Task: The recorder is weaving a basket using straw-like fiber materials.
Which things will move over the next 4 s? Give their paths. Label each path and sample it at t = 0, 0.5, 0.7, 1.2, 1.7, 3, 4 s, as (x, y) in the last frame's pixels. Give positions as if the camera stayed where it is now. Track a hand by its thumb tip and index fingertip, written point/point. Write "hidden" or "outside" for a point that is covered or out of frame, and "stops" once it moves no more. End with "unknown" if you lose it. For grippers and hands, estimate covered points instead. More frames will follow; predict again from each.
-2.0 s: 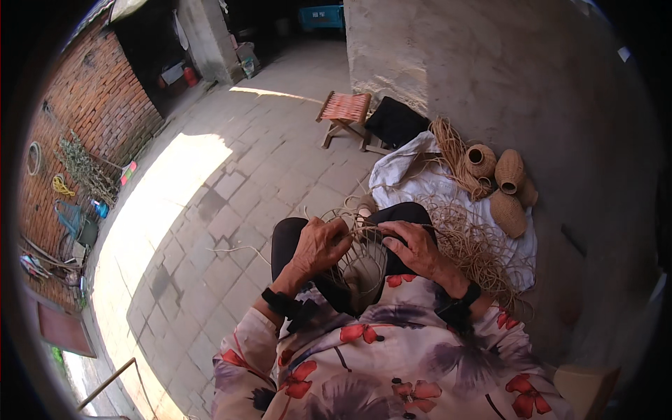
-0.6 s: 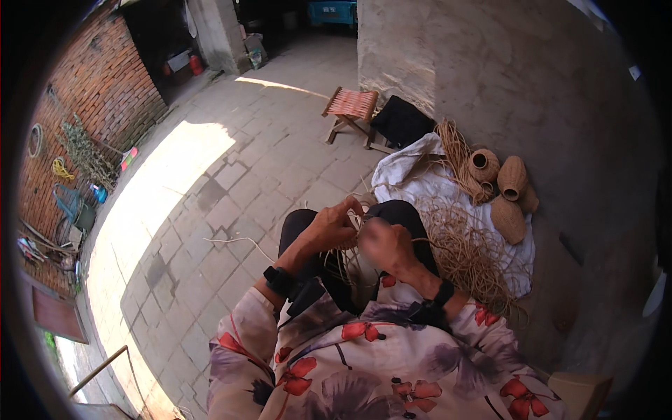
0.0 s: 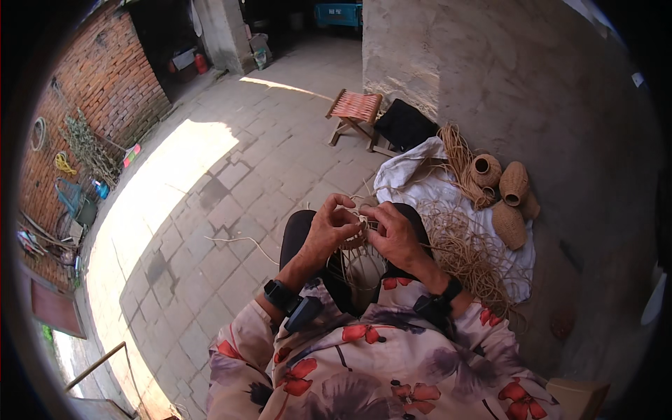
long straw weaving strand: (360, 217) (361, 239) (385, 230) (454, 205) (422, 231) (366, 211) (371, 218)
left hand: (359, 228)/(351, 207) (359, 248)/(360, 238) (361, 245)/(360, 236) (347, 231)/(345, 226) (338, 216)/(341, 215) (356, 219)/(351, 214) (363, 219)/(356, 218)
right hand: (370, 232)/(369, 222) (367, 245)/(375, 243) (402, 233)/(412, 232) (555, 175)/(547, 181) (523, 226)/(531, 208) (373, 225)/(379, 222) (383, 224)/(387, 220)

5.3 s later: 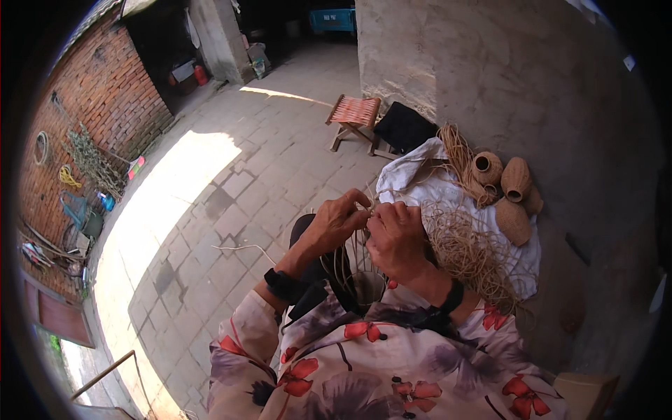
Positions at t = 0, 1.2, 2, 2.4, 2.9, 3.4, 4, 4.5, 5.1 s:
partly woven basket frame: (356, 248) (342, 224) (327, 218) (358, 261) (363, 253) (358, 250) (360, 242) (367, 249) (376, 241)
long straw weaving strand: (371, 210) (390, 203) (410, 238) (367, 235) (387, 225) (367, 219) (328, 190) (237, 243) (357, 185)
left hand: (367, 214)/(363, 206) (321, 184)/(314, 197) (309, 183)/(300, 193) (357, 237)/(349, 238) (360, 236)/(355, 230) (359, 229)/(368, 214) (298, 180)/(302, 168) (141, 266)/(143, 265) (369, 238)/(366, 227)
right hand: (376, 233)/(378, 227) (359, 243)/(360, 233) (452, 220)/(456, 211) (379, 244)/(369, 249) (407, 227)/(400, 216) (371, 236)/(376, 235) (388, 217)/(391, 210) (352, 223)/(364, 222) (377, 203)/(371, 218)

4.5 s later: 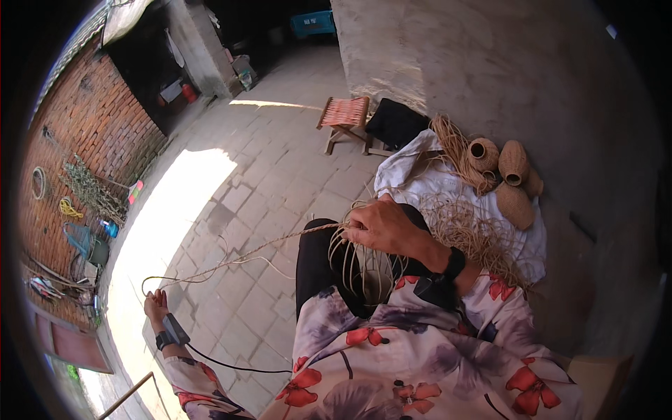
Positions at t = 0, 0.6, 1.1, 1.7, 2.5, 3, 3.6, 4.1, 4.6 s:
long straw weaving strand: (242, 257) (348, 191) (382, 213) (379, 208) (375, 207) (371, 209) (378, 207) (386, 216) (387, 216)
left hand: (150, 289)/(152, 288) (366, 242)/(363, 231) (362, 243)/(359, 239) (367, 233)/(359, 229) (367, 220)/(373, 210) (370, 216)/(375, 215) (373, 222)/(376, 208) (378, 225)/(389, 215) (380, 225)/(390, 214)
right hand: (349, 228)/(360, 225) (369, 207)/(365, 222) (395, 231)/(388, 243) (379, 241)/(380, 238) (372, 235)/(378, 236) (374, 240)/(376, 236) (372, 240)/(377, 233) (377, 257)/(373, 249) (370, 253)/(372, 252)

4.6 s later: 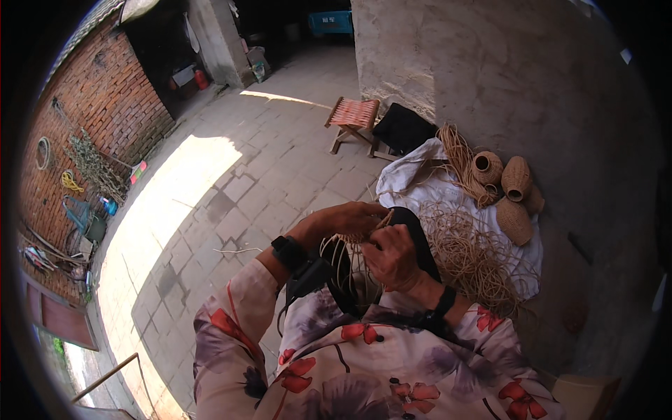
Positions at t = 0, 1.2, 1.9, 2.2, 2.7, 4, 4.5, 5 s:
partly woven basket frame: (351, 254) (352, 239) (344, 236) (346, 236) (355, 245) (325, 223) (348, 251) (363, 256)
long straw weaving strand: (386, 217) (368, 205) (355, 187) (374, 232) (381, 222) (424, 231) (432, 262) (370, 227)
left hand: (379, 226)/(389, 216) (348, 224)/(346, 226) (325, 212)/(322, 219) (329, 207)/(326, 210) (348, 221)/(343, 224) (295, 199)/(294, 207) (335, 230)/(332, 233) (357, 240)/(355, 241)
right hand: (367, 253)/(368, 251) (374, 249)/(372, 240) (383, 258)/(390, 256) (385, 269)/(396, 270) (401, 244)/(405, 237) (516, 229)/(515, 237) (382, 273)/(385, 268) (387, 223)/(378, 235)

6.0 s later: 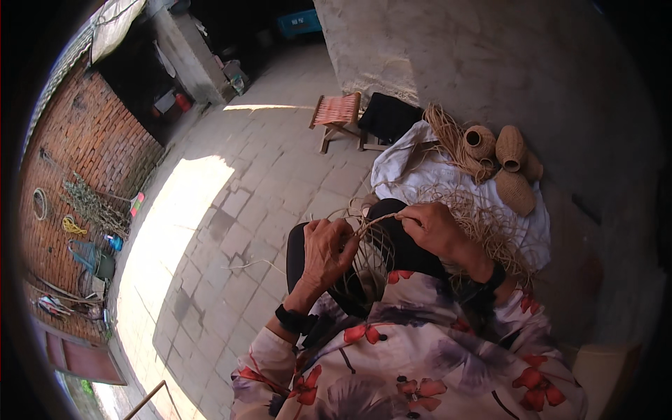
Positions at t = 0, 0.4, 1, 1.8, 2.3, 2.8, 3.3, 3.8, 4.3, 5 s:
partly woven basket frame: (362, 252) (364, 254) (357, 254) (348, 255) (350, 251) (359, 250) (352, 251) (352, 251) (360, 248) (364, 251)
long straw weaving strand: (382, 217) (363, 227) (361, 228) (351, 228) (344, 209) (369, 199) (345, 211) (271, 230) (257, 257) (392, 217)
left hand: (357, 240)/(349, 235) (356, 241)/(352, 234) (351, 235)/(352, 228) (346, 231)/(351, 228) (344, 204)/(350, 208) (356, 234)/(354, 228) (346, 217)/(347, 212) (216, 242)/(206, 235) (176, 301)/(158, 290) (352, 244)/(357, 237)
right hand: (402, 218)/(398, 215) (371, 228)/(377, 225) (369, 239)/(373, 236) (366, 242)/(375, 241) (352, 226)/(359, 216) (382, 168)/(383, 162) (342, 202)/(335, 194) (333, 198)/(338, 205) (349, 180)/(349, 187) (421, 214)/(421, 192)

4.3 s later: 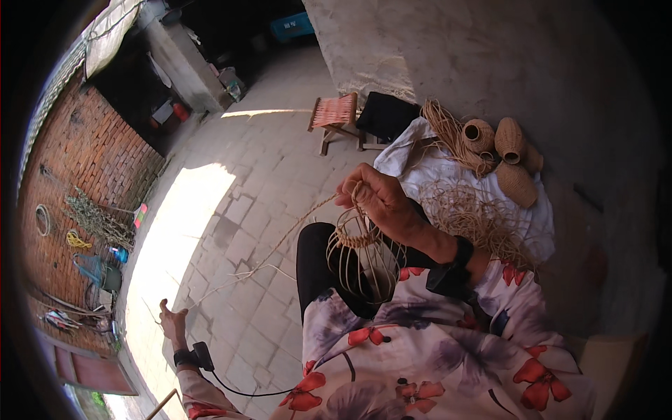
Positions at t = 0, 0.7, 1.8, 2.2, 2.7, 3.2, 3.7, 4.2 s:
long straw weaving strand: (262, 262) (394, 217) (409, 227) (417, 226) (416, 227) (415, 228) (360, 221) (344, 208)
left hand: (184, 310)/(166, 300) (355, 246)/(360, 239) (352, 235)/(348, 224) (352, 235)/(352, 226) (340, 224)/(347, 213) (342, 226)/(350, 217) (345, 225)/(354, 223) (331, 197)/(331, 193)
right hand: (348, 183)/(348, 190) (423, 213)/(421, 191) (364, 245)/(365, 242) (365, 245)/(372, 240) (365, 242)/(372, 239) (368, 243)/(376, 240) (369, 244)/(377, 242) (370, 212)/(374, 208)

